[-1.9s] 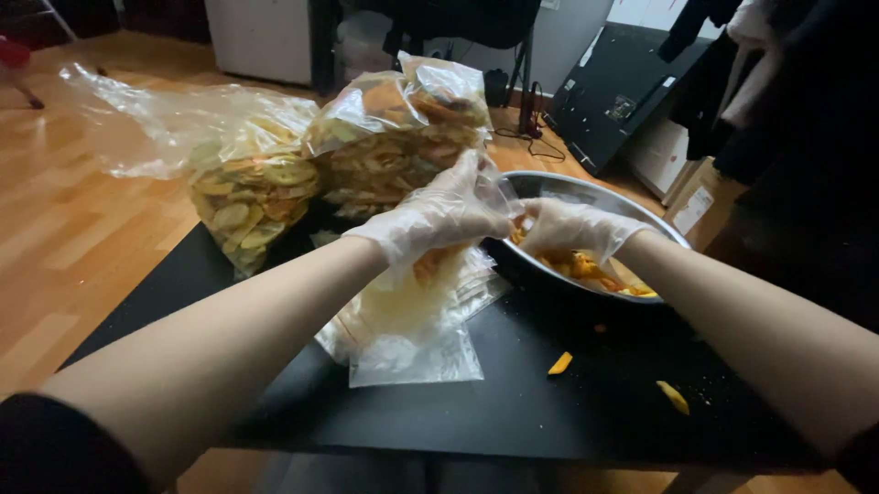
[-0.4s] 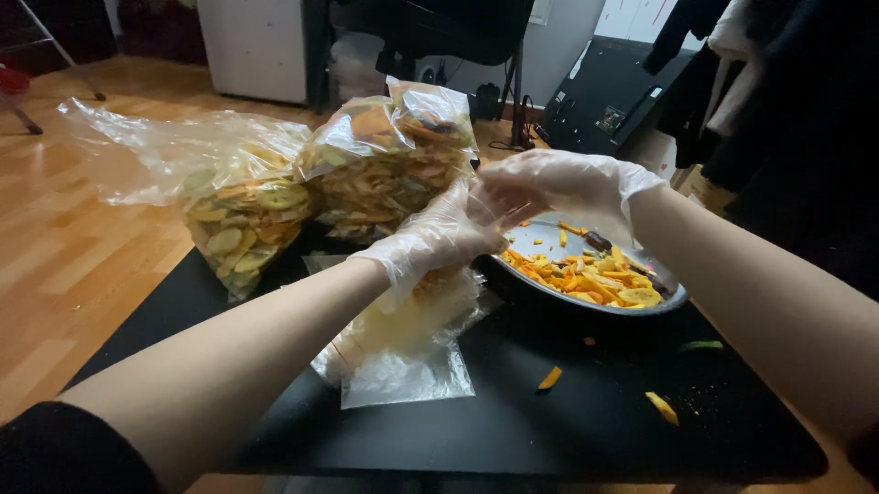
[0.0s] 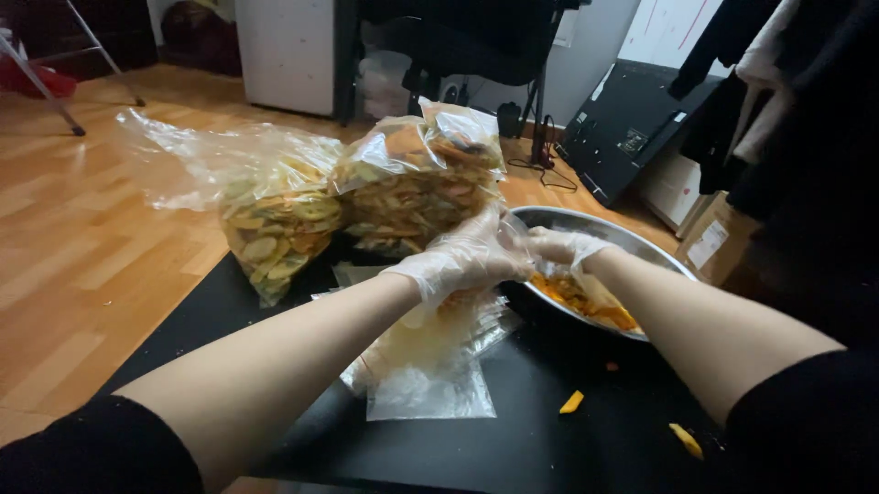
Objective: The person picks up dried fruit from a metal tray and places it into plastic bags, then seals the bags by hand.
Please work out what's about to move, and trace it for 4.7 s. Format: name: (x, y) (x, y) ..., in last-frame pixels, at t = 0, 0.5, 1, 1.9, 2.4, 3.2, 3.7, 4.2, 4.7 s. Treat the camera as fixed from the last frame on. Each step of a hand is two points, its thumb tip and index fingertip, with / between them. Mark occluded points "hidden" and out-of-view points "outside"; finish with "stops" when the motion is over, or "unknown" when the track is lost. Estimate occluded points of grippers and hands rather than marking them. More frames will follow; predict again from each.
small clear zip bag of dried fruit: (467, 291) (465, 296) (463, 294) (466, 291) (467, 292) (473, 290) (485, 252) (486, 282) (479, 277)
handful of dried fruit pieces: hidden hidden (544, 268) (509, 207) (507, 211) hidden hidden hidden hidden
left hand: (529, 232)/(513, 219) (533, 244)/(514, 221) (527, 257)/(511, 225) (524, 268)/(509, 228) (529, 265)/(515, 229) (534, 265)/(506, 220) (513, 281)/(502, 245) (502, 241)/(488, 233) (462, 220)/(463, 222)
right hand: (515, 243)/(518, 249) (522, 261)/(505, 248) (525, 292)/(510, 261) (500, 224)/(503, 216) (531, 206)/(515, 207) (513, 242)/(505, 248) (539, 207)/(527, 206) (497, 231)/(490, 214) (503, 229)/(504, 227)

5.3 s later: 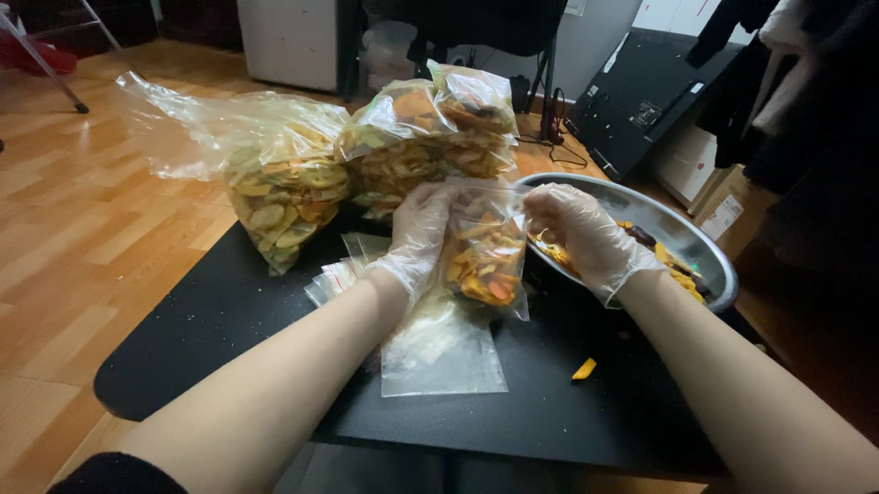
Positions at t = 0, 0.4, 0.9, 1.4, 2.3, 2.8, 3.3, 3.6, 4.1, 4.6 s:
small clear zip bag of dried fruit: (486, 251) (485, 251) (487, 255) (486, 257) (487, 262) (489, 263) (503, 235) (494, 236) (502, 230) (505, 221)
left hand: (462, 191)/(462, 191) (463, 193)/(462, 191) (473, 194)/(467, 195) (467, 197)/(464, 195) (472, 199)/(470, 199) (474, 192)/(469, 196) (512, 239)/(506, 228) (496, 223)/(495, 215) (470, 205)/(470, 215) (494, 162)/(482, 169)
right hand: (525, 200)/(522, 203) (522, 203)/(520, 204) (516, 205)/(514, 206) (505, 207)/(504, 210) (484, 200)/(482, 200) (479, 198)/(479, 198) (539, 186)/(541, 184) (533, 190)/(532, 192) (541, 199)/(539, 204) (530, 208)/(526, 200)

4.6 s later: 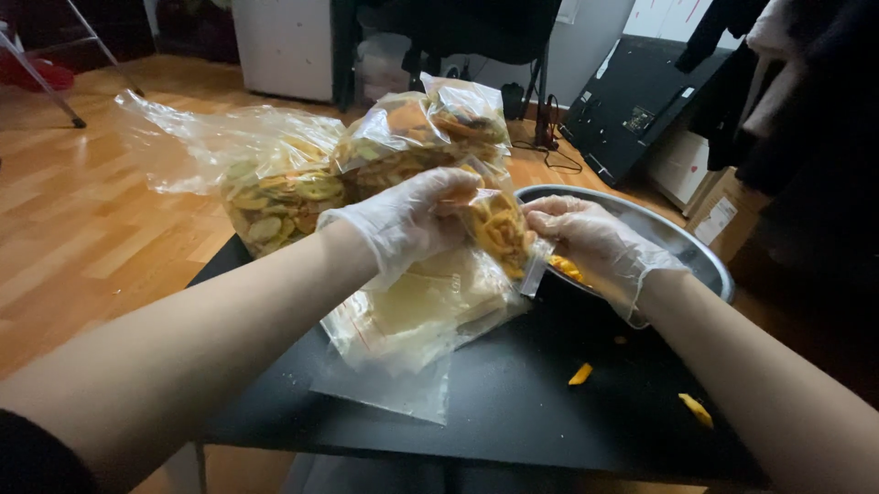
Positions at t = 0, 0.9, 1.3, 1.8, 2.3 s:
small clear zip bag of dried fruit: (501, 231) (481, 240) (481, 229) (506, 231) (517, 218)
left hand: (489, 174)/(477, 180) (464, 204)/(467, 211) (445, 205)/(443, 211) (498, 190)/(493, 202) (499, 223)/(514, 210)
right hand: (526, 217)/(522, 210) (532, 213)/(522, 219) (518, 213)/(515, 220) (528, 219)/(525, 229) (545, 192)/(526, 201)

